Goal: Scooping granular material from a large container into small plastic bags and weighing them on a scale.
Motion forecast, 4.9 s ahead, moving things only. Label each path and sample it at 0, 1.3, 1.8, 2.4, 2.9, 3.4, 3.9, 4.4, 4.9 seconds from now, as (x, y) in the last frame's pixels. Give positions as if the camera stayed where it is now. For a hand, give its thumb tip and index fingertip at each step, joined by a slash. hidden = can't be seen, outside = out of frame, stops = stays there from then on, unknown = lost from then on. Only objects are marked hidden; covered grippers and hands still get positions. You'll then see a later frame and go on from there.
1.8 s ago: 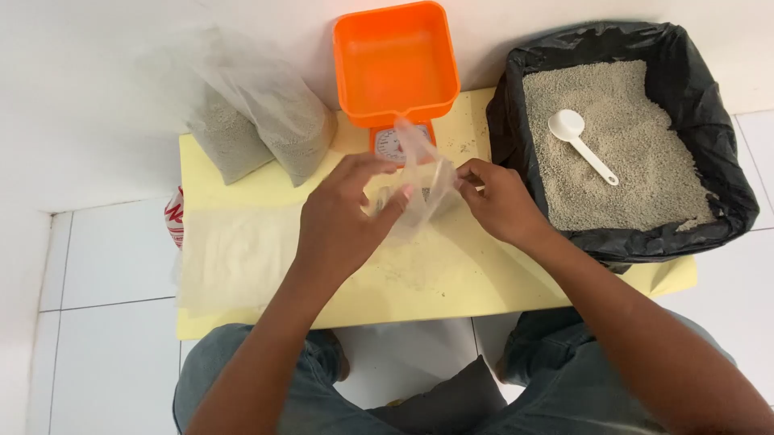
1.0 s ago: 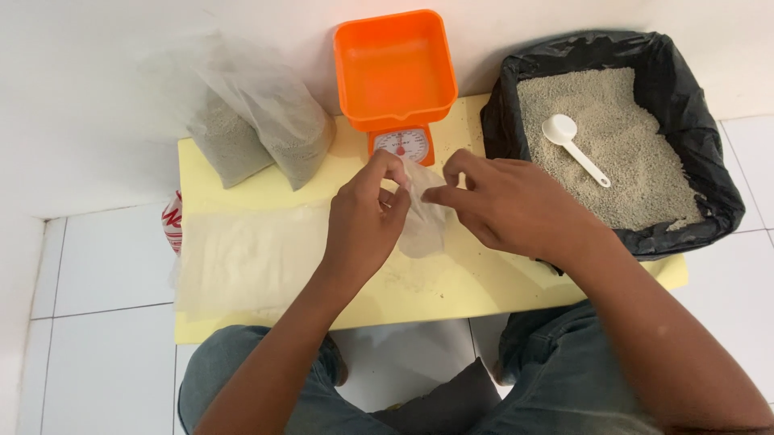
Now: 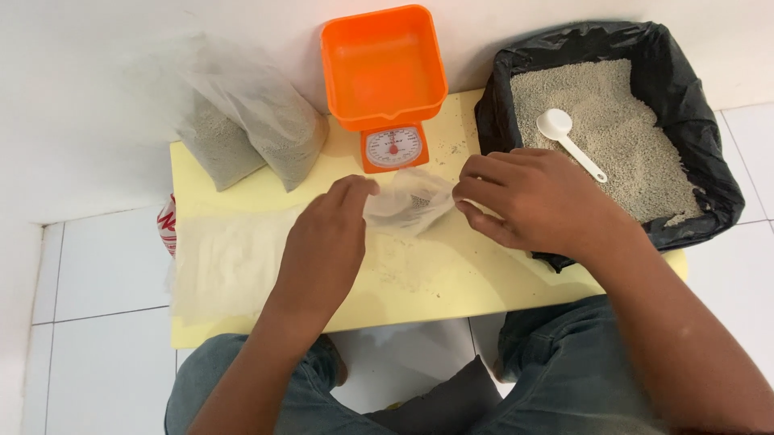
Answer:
white plastic measuring scoop: (566, 140) (559, 126) (589, 106) (613, 116) (557, 105) (432, 178) (425, 159) (552, 94) (615, 152)
clear plastic bag with a little granular material: (409, 203) (426, 203) (425, 195) (419, 195) (417, 204) (419, 215) (405, 201) (418, 192) (411, 187)
left hand: (350, 220)/(373, 194) (378, 203)/(381, 134) (377, 200)/(384, 137) (370, 203)/(375, 138) (377, 199)/(377, 136) (384, 202)/(384, 131) (376, 192)/(379, 127) (367, 190)/(379, 128) (358, 191)/(368, 125)
right hand: (457, 200)/(470, 200) (552, 148)/(567, 121) (593, 122)/(599, 110) (616, 112)/(596, 111) (559, 107)/(529, 98) (438, 184)/(407, 150) (474, 171)/(412, 159) (568, 113)/(549, 71) (636, 157)/(603, 141)

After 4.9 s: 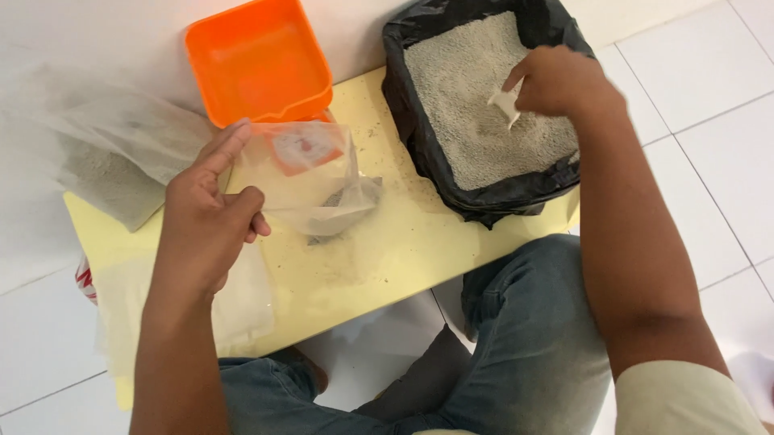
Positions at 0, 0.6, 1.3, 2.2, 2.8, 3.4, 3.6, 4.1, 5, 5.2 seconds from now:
white plastic measuring scoop: (510, 101) (565, 115) (558, 60) (313, 160) (473, 92) stops
clear plastic bag with a little granular material: (312, 181) (313, 185) (316, 193) (312, 197) (307, 192) (326, 176) (325, 186) (313, 190) (304, 163) (318, 148)
left hand: (252, 199)/(248, 127) (246, 204)/(241, 136) (253, 196)/(251, 131) (260, 200)/(255, 130) (260, 204)/(262, 130) (305, 218)/(305, 196) (281, 201)/(302, 203) (362, 234)/(337, 214) (326, 201)/(331, 187) (303, 183)/(323, 173)
right hand: (531, 102)/(500, 93) (580, 114)/(582, 126) (573, 65)/(566, 75) (375, 154)/(354, 144) (419, 162)/(402, 84) (347, 168)/(363, 165) (349, 160)/(366, 163) (329, 172)/(338, 168) (361, 191)/(352, 183) (378, 146)/(393, 179)

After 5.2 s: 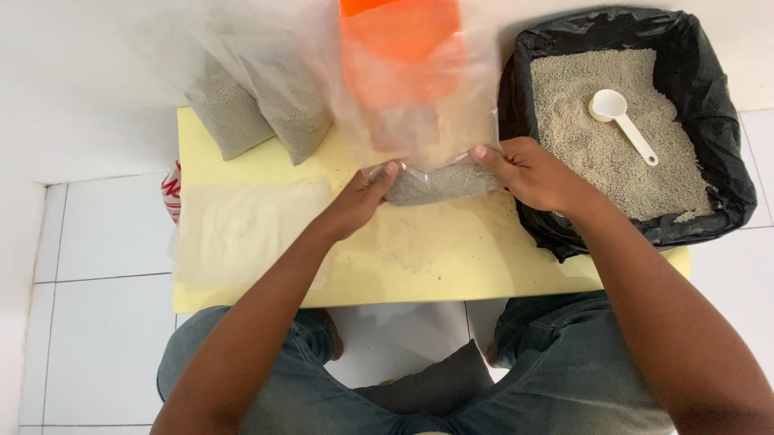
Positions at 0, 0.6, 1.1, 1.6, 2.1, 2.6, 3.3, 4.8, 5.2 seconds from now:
white plastic measuring scoop: (622, 120) (622, 120) (622, 120) (622, 120) (622, 120) (644, 104) (662, 91) (473, 136) (453, 151)
clear plastic bag with a little granular material: (426, 133) (423, 159) (425, 154) (443, 170) (430, 177) (441, 167) (438, 167) (425, 173) (428, 181)
left hand: (403, 161)/(417, 158) (383, 162)/(397, 160) (389, 143)/(398, 99) (442, 192)/(437, 185) (392, 176)/(373, 190) (387, 183)/(411, 119) (389, 182)/(400, 109) (389, 182)/(398, 103) (391, 182)/(395, 103)
right hand: (485, 148)/(486, 184) (477, 159)/(491, 179) (485, 141)/(476, 108) (473, 166)/(474, 165) (485, 175)/(457, 147) (549, 119)/(522, 110) (681, 122)/(676, 106) (508, 153)/(499, 135) (494, 155)/(476, 148)

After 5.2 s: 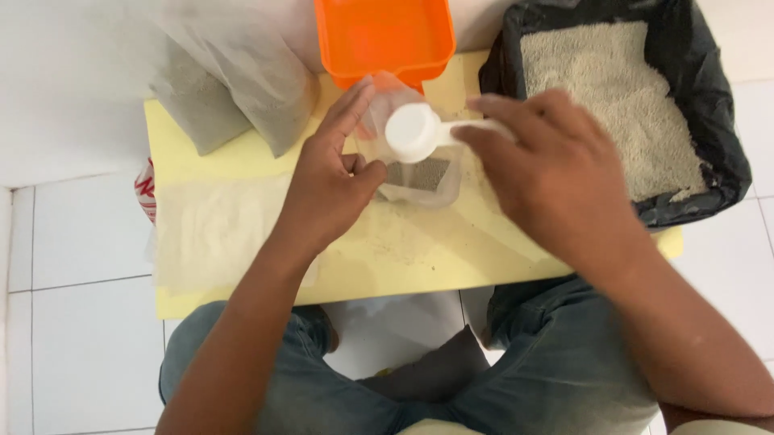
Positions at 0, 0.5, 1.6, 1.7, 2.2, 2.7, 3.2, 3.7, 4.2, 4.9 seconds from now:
white plastic measuring scoop: (440, 133) (655, 84) (624, 130) (643, 120) (593, 148) (594, 117) (664, 133) (650, 110) (570, 89) (425, 161)
clear plastic bag with a little granular material: (415, 167) (422, 160) (423, 170) (420, 168) (423, 169) (429, 167) (428, 168) (427, 169) (416, 166) (412, 188)
left hand: (375, 169)/(375, 83) (365, 178)/(375, 89) (366, 183)/(373, 96) (366, 183)/(373, 97) (368, 185)/(377, 99) (373, 185)/(380, 99) (371, 184)/(381, 100) (371, 181)/(377, 95) (380, 167)/(369, 126) (427, 169)/(384, 144)
right hand: (483, 136)/(464, 129) (687, 100)/(662, 83) (678, 154)/(649, 164) (699, 142)/(658, 148) (626, 149)/(596, 142) (604, 121)/(602, 110) (701, 149)/(693, 153) (670, 112)/(658, 125) (580, 129)/(561, 109) (447, 170)/(425, 165)

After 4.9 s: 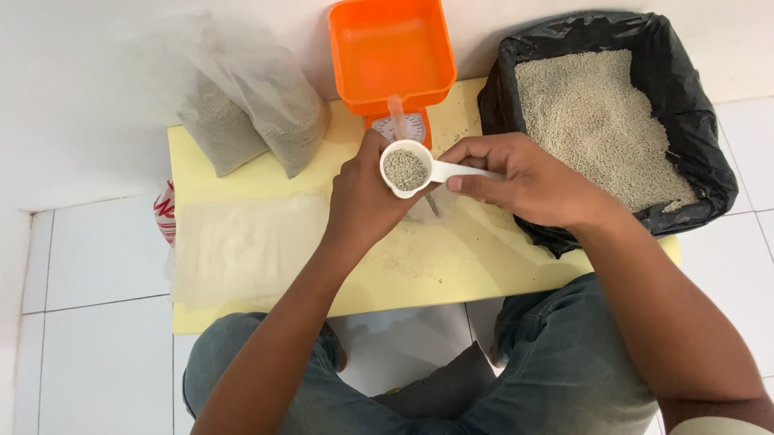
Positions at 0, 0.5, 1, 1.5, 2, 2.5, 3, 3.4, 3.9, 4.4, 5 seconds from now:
white plastic measuring scoop: (433, 172) (466, 157) (446, 162) (478, 141) (658, 176) (640, 136) (610, 94) (433, 139) (571, 88) (623, 155) (623, 155)
clear plastic bag with a little granular material: (421, 199) (420, 181) (419, 181) (416, 175) (421, 167) (424, 169) (416, 172) (418, 170) (426, 163) (422, 178) (432, 191)
left hand: (434, 181)/(394, 160) (394, 166)/(391, 171) (375, 179)/(394, 153) (378, 183)/(386, 121) (382, 185)/(392, 123) (380, 186)/(391, 120) (390, 178)/(387, 123) (390, 173)/(392, 115) (389, 173)/(391, 117) (365, 178)/(364, 145) (413, 203)/(419, 195)
right hand: (453, 180)/(433, 177) (483, 162)/(468, 156) (491, 172)/(478, 163) (505, 156)/(508, 133) (686, 194)/(683, 208) (660, 137)/(643, 148) (628, 110)/(611, 122) (456, 158)/(446, 143) (604, 115)/(606, 94) (472, 196)/(462, 172) (452, 177)/(448, 179)

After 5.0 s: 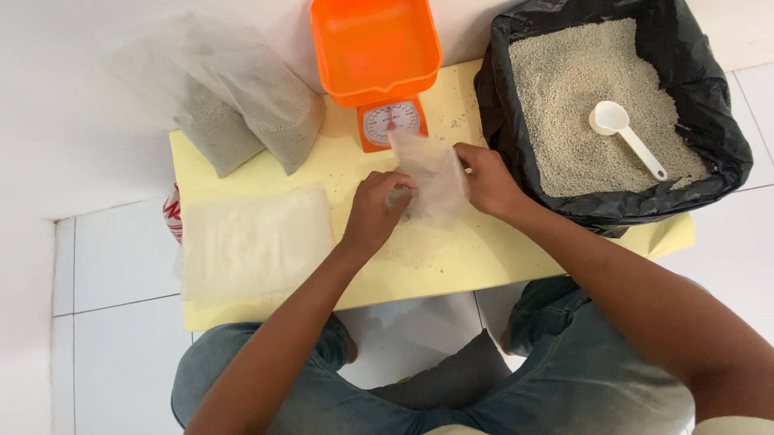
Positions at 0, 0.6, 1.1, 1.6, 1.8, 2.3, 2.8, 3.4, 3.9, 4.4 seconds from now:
clear plastic bag with a little granular material: (428, 181) (405, 189) (408, 155) (411, 165) (417, 155) (416, 152) (420, 153) (421, 154) (417, 141) (401, 137)
left hand: (410, 195)/(415, 186) (388, 203)/(381, 183) (371, 177)/(353, 181) (356, 166)/(351, 163) (360, 162)/(354, 162) (356, 135)/(357, 133) (364, 158)/(352, 158) (326, 143)/(335, 123) (367, 161)/(369, 163) (369, 170)/(375, 169)
right hand: (449, 166)/(445, 167) (432, 174)/(431, 138) (473, 130)/(480, 120) (468, 132)/(464, 128) (473, 122)/(463, 123) (467, 115)/(458, 110) (477, 112)/(471, 112) (461, 143)/(461, 115) (465, 136)/(458, 147) (455, 144)/(442, 148)

